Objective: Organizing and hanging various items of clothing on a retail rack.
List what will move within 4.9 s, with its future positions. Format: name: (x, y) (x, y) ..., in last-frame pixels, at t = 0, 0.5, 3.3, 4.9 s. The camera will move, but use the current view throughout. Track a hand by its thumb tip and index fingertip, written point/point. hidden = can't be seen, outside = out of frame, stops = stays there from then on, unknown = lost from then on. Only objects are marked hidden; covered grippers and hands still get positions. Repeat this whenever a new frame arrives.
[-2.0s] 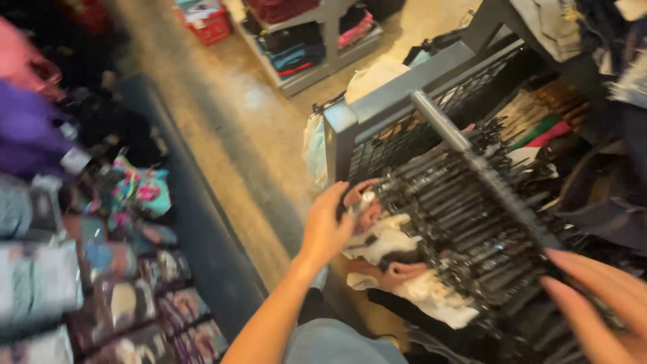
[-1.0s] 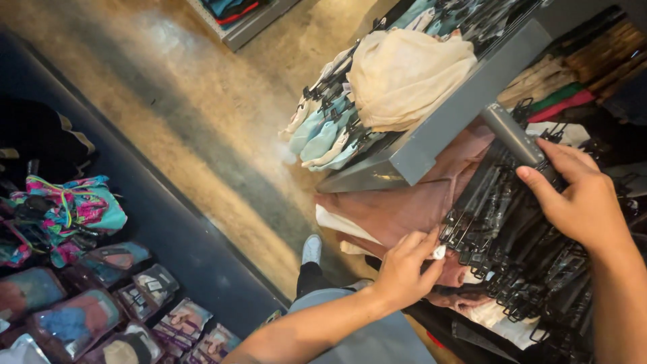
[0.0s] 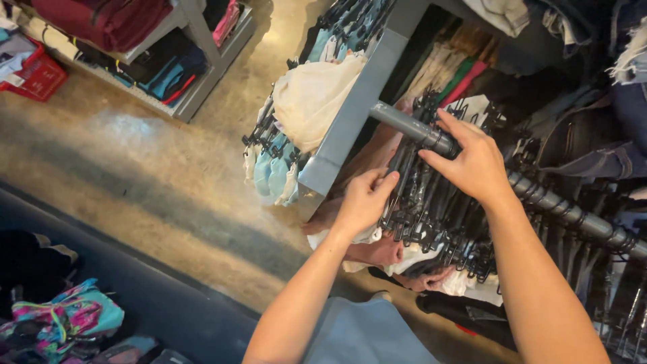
dusty pink pants on a black clip hanger: (366, 170) (357, 181) outside (591, 224)
left hand: (396, 179)/(394, 179) (383, 223)/(382, 218) (429, 285)/(426, 279) (436, 281)/(468, 282)
right hand: (426, 159)/(440, 114) (426, 158)/(441, 117) (429, 329)/(436, 304) unknown

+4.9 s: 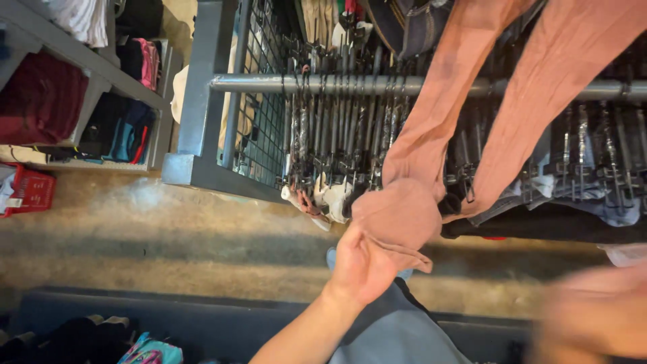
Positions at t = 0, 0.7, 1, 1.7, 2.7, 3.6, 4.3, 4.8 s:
dusty pink pants on a black clip hanger: (480, 81) (527, 61) (525, 71) (493, 92) (497, 84) (527, 51) outside (535, 11)
left hand: (369, 216)/(402, 200) (427, 245)/(415, 223) (369, 230)/(373, 217) (406, 285)/(411, 277) (341, 260)/(359, 248) (408, 290)/(381, 226) (395, 229)/(383, 199) (383, 216)/(391, 199)

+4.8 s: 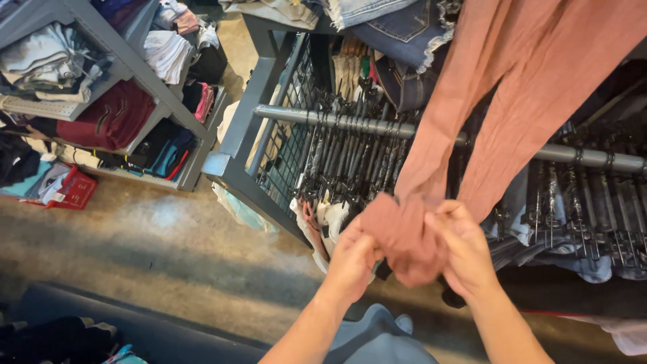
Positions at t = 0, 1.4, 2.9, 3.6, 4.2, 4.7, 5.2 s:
dusty pink pants on a black clip hanger: (500, 91) (503, 89) (508, 108) (524, 151) (533, 141) (548, 109) (551, 103)
left hand: (377, 231)/(386, 219) (375, 220)/(366, 244) (383, 243)/(386, 237) (463, 349)/(467, 295) (504, 307)/(494, 277) (512, 296)/(490, 262) (473, 265)/(491, 259)
right hand: (435, 222)/(434, 218) (417, 230)/(409, 231) (456, 288)/(453, 280) (486, 322)/(476, 324) (515, 316)/(504, 302) (565, 271)/(550, 273) (529, 294)/(520, 292)

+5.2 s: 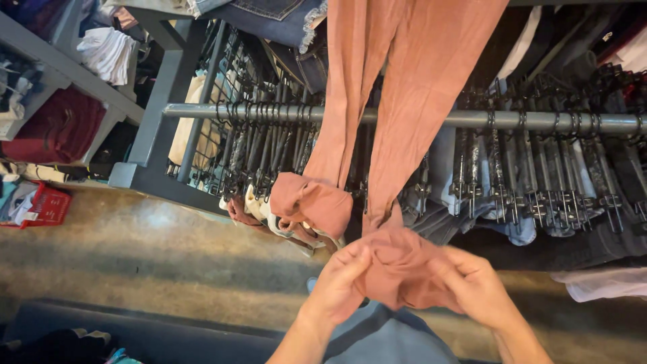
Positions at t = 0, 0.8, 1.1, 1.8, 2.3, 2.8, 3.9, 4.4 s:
dusty pink pants on a black clip hanger: (404, 81) (392, 84) (390, 87) (408, 84) (416, 64) (413, 36) (413, 24) (427, 32)
left hand: (367, 250)/(387, 241) (336, 257)/(333, 246) (344, 275)/(348, 261) (327, 305)/(343, 281) (367, 232)/(385, 228) (377, 216)/(400, 198) (354, 199)/(365, 190) (356, 200)/(378, 202)
right hand: (437, 268)/(429, 267) (360, 281)/(356, 262) (385, 261)/(391, 238) (387, 327)/(373, 301) (456, 210)/(413, 206) (407, 257)/(420, 216) (463, 220)/(443, 200) (473, 214)/(449, 192)

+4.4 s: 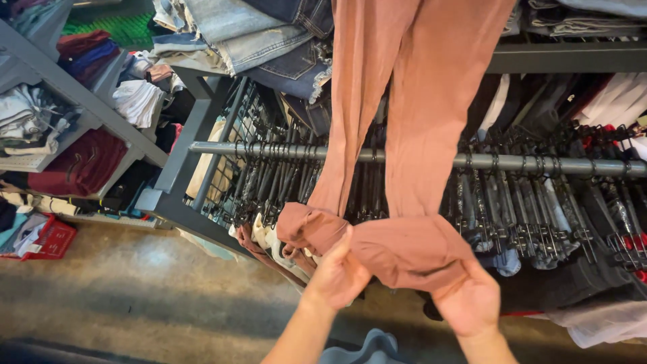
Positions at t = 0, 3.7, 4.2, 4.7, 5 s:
dusty pink pants on a black clip hanger: (414, 96) (308, 159) (239, 202) (119, 276) (67, 348)
left hand: (354, 235)/(374, 238) (299, 297)/(289, 290) (259, 311)/(234, 305) (158, 326)/(146, 305) outside/(90, 338)

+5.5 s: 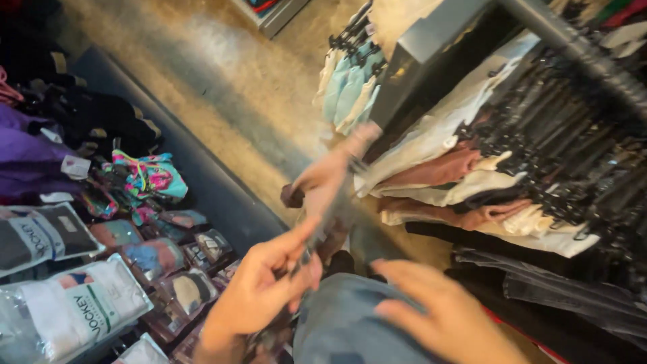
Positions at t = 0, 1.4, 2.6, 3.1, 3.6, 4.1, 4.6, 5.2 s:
dusty pink pants on a black clip hanger: (323, 207) (455, 124) (460, 62) (466, 62) (400, 46) stops
white pants on a black clip hanger: (445, 126) (445, 126) (445, 126) (445, 126) (445, 126) (455, 71) (452, 33) (452, 33)
left hand: (315, 277)/(323, 221) (470, 74)/(468, 85) (482, 45)/(492, 14) (482, 45)/(493, 27) (466, 87)/(484, 48) (432, 99)/(432, 74) (446, 105)/(448, 92) (492, 92)/(485, 83)
right hand: (384, 315)/(379, 272) (473, 317)/(479, 297) (413, 253)/(422, 241) (447, 222)/(456, 211) (528, 84)/(532, 66) (462, 70)/(479, 73) (519, 72)/(528, 67) (494, 97)/(502, 72)

